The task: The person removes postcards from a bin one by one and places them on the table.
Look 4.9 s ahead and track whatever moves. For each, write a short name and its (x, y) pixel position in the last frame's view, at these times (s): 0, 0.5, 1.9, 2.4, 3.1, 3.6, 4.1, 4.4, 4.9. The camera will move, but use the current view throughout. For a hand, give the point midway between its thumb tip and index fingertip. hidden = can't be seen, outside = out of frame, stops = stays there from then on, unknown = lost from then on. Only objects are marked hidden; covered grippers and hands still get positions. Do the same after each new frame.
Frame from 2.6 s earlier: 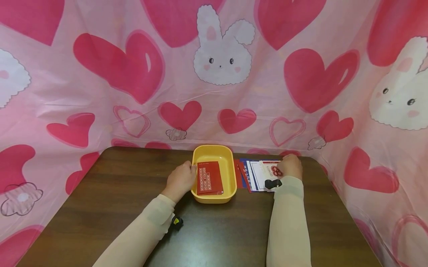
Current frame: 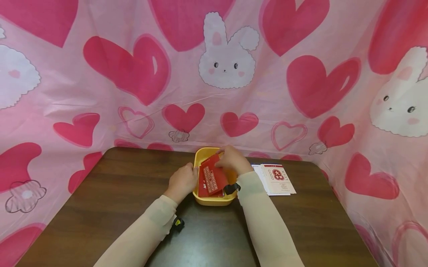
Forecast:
red postcard with small white text: (215, 175) (228, 159) (279, 171) (277, 172) (274, 173) (277, 175) (280, 177) stops
red postcard with large white characters: (203, 189) (203, 189) (203, 189) (203, 189) (203, 189) (203, 189) (203, 189) (203, 189) (210, 180)
right hand: (216, 161) (234, 147) (287, 159) unknown

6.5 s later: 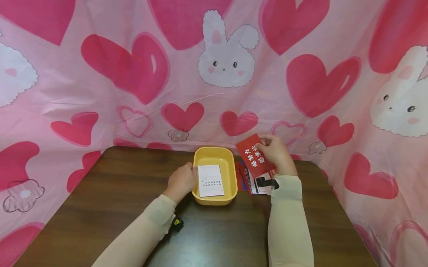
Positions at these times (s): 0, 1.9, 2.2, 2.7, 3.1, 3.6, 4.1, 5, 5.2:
red postcard with large white characters: (255, 156) hidden (276, 177) stops
white postcard with dark text: (211, 181) (211, 181) (211, 181) (211, 181) (211, 181) (210, 181) (211, 180) (232, 158) (242, 154)

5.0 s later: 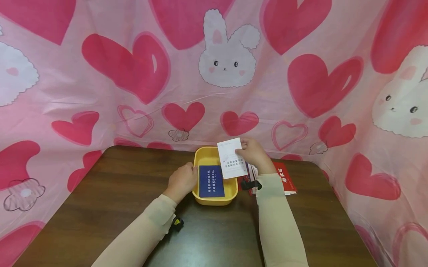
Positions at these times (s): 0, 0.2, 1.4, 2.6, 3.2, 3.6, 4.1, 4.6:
white postcard with dark text: (232, 158) (243, 155) (283, 171) hidden (281, 178) stops
right hand: (236, 146) (246, 142) (291, 164) (261, 152) (232, 151) (216, 156) (210, 168) (211, 174)

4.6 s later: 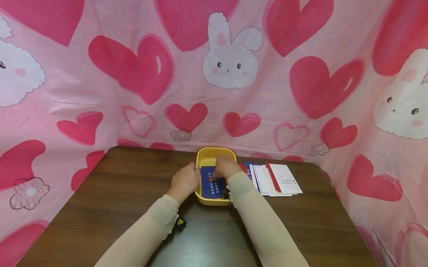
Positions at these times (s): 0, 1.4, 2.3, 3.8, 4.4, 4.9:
blue postcard with white text: (213, 182) (260, 154) (289, 165) (284, 177) stops
right hand: (213, 174) (261, 142) (295, 157) (273, 158) (225, 155) (212, 169)

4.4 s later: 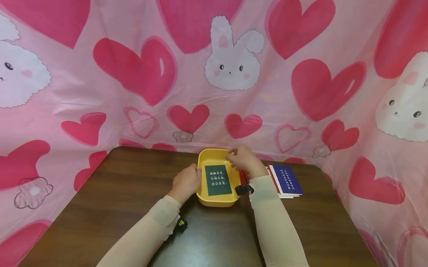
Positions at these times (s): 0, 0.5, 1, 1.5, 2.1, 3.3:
green postcard with white text: (218, 180) (217, 180) (216, 182) (222, 170) (257, 160) hidden
right hand: (227, 157) (214, 170) (214, 173) (222, 155) (261, 144) unknown

